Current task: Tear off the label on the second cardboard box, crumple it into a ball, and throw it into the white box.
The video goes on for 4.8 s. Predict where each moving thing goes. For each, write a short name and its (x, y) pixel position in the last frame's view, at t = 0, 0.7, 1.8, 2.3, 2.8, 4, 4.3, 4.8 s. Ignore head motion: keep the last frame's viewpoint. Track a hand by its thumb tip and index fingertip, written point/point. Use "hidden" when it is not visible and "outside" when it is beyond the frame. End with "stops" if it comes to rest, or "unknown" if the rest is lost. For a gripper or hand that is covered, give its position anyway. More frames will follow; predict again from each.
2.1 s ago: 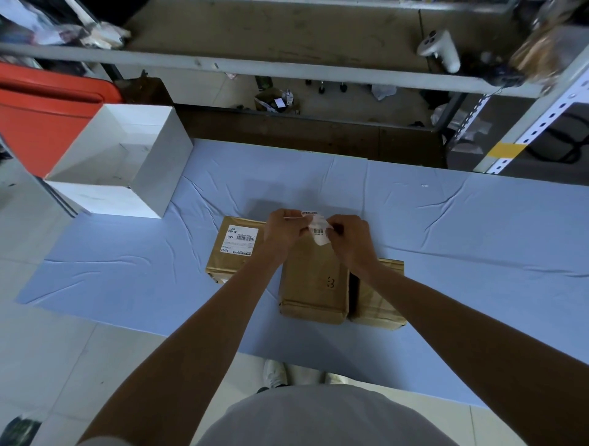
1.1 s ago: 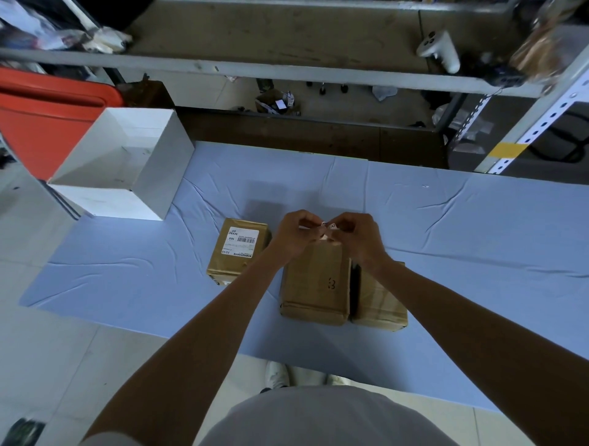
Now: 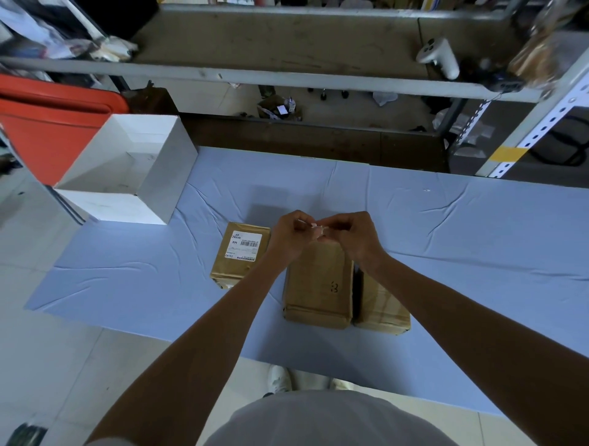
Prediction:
left hand: (323, 231)/(317, 226) (317, 230)/(318, 228) (313, 222)/(314, 223) (317, 228)/(319, 224) (317, 219)/(321, 217) (244, 230)/(242, 225) (170, 199)/(164, 199) (103, 156)/(104, 148)
right hand: (322, 231)/(318, 224) (318, 232)/(317, 226) (317, 223)/(314, 222) (318, 231)/(319, 228) (326, 222)/(323, 217) (280, 240)/(280, 237) (231, 220)/(234, 214) (176, 194)/(181, 185)

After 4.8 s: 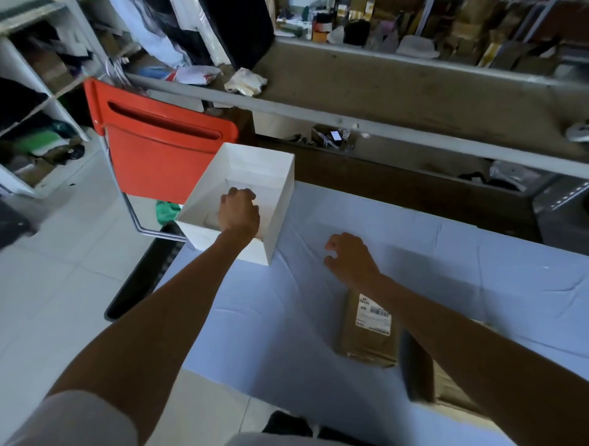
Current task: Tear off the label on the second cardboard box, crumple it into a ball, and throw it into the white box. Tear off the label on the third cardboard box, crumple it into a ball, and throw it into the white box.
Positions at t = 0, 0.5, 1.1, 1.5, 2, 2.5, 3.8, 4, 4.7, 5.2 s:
small brown cardboard box: (371, 327) (371, 327) (371, 327) (371, 327) (371, 327) (373, 325) (392, 307) (392, 308) (387, 313) (387, 311)
white barcode shipping label: (374, 315) (374, 315) (374, 315) (374, 315) (374, 315) (374, 315) (392, 297) (392, 298) (387, 304) (387, 302)
left hand: (253, 202)/(251, 193) (256, 201)/(259, 198) (363, 252)/(352, 256) (384, 305)/(385, 312) (373, 309)/(362, 298) (365, 326)/(352, 307) (378, 312)/(376, 280) (379, 312)/(375, 279) (374, 317)/(370, 287) (374, 319)/(371, 293)
right hand: (327, 254)/(327, 243) (322, 244)/(324, 232) (390, 282)/(396, 270) (438, 325)/(442, 309) (416, 326)/(421, 319) (385, 347)/(392, 345) (399, 338)/(426, 334) (401, 339)/(424, 336) (398, 348)/(419, 342) (400, 345)/(415, 331)

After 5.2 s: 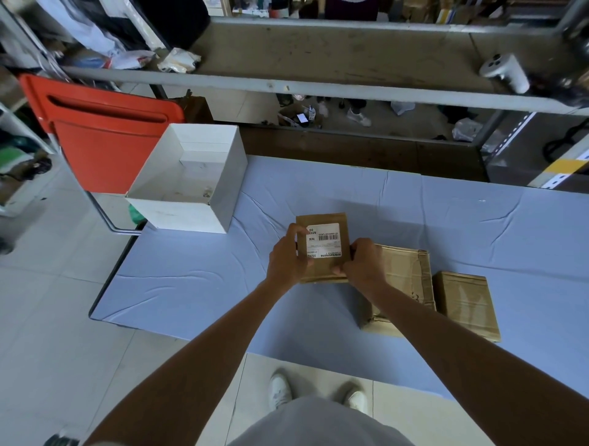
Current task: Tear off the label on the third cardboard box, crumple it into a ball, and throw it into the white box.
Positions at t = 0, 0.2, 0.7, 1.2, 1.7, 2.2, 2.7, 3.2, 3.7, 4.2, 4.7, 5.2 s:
small brown cardboard box: (323, 247) (325, 248) (321, 252) (322, 251) (315, 254) (315, 263) (322, 280) (321, 280) (321, 280) (318, 278) stops
white barcode shipping label: (323, 240) (325, 240) (321, 244) (322, 244) (317, 246) (316, 256) (323, 272) (322, 273) (323, 273) (319, 272) stops
left hand: (311, 255)/(305, 233) (313, 251)/(305, 227) (310, 257)/(303, 230) (311, 258)/(305, 230) (302, 234)/(299, 230) (291, 235)/(291, 238) (304, 252)/(305, 252) (302, 251)/(296, 257) (306, 252)/(302, 258) (306, 256)/(305, 254) (303, 255)/(300, 258) (303, 256)/(300, 260)
right hand: (333, 273)/(346, 259) (332, 272)/(346, 260) (325, 277)/(342, 262) (329, 276)/(344, 265) (323, 277)/(338, 267) (322, 288)/(335, 278) (323, 302)/(338, 293) (324, 301)/(339, 290) (330, 300)/(342, 290) (318, 303)/(330, 287) (316, 316)/(326, 290) (318, 316)/(326, 289)

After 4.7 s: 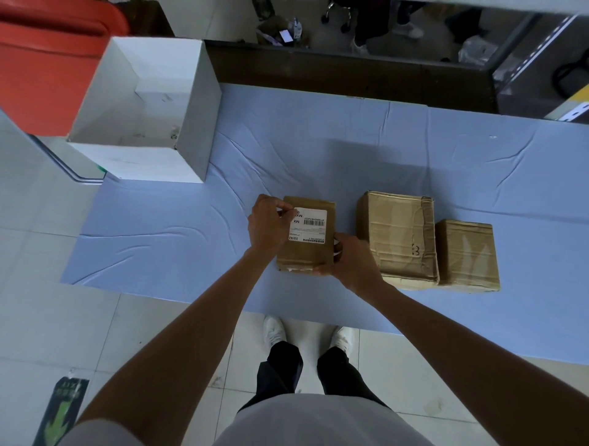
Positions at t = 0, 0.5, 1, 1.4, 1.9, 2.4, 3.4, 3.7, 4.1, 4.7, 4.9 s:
left hand: (294, 208)/(290, 210) (293, 209)/(290, 213) (294, 210)/(292, 214) (295, 211)/(293, 217) (296, 212)/(293, 219) (302, 219)/(292, 211) (301, 213)/(296, 219) (300, 213)/(296, 220) (301, 213)/(299, 221) (304, 214)/(302, 221) (306, 216)/(304, 223)

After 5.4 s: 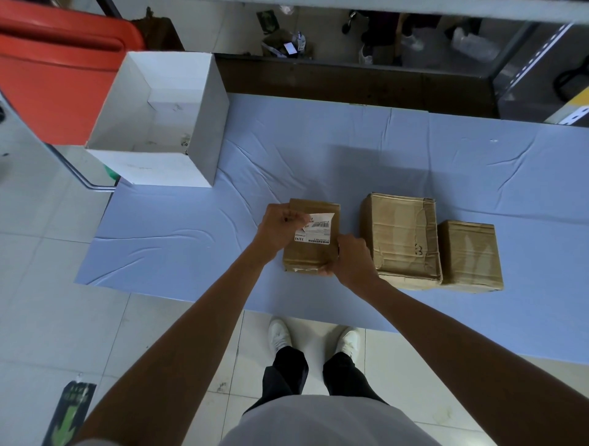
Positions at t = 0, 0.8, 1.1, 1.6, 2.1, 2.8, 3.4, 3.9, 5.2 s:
white barcode shipping label: (315, 229) (315, 228) (316, 228) (317, 228) (316, 225) (307, 216) (275, 214) (274, 226) (283, 226)
left hand: (310, 218)/(309, 219) (307, 216)/(312, 213) (308, 216)/(314, 213) (307, 215)/(313, 212) (300, 210)/(309, 212) (290, 209)/(294, 214) (264, 206)/(255, 209) (278, 220)/(277, 217) (298, 226)/(293, 223)

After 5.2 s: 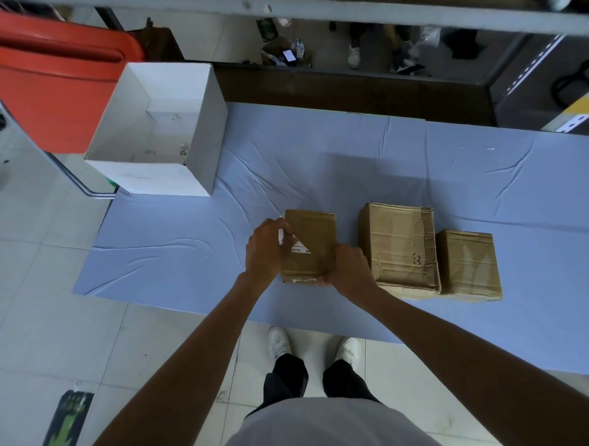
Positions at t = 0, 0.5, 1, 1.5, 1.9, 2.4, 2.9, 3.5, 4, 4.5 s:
white barcode shipping label: (281, 236) (282, 235) (281, 233) hidden hidden hidden (282, 221) stops

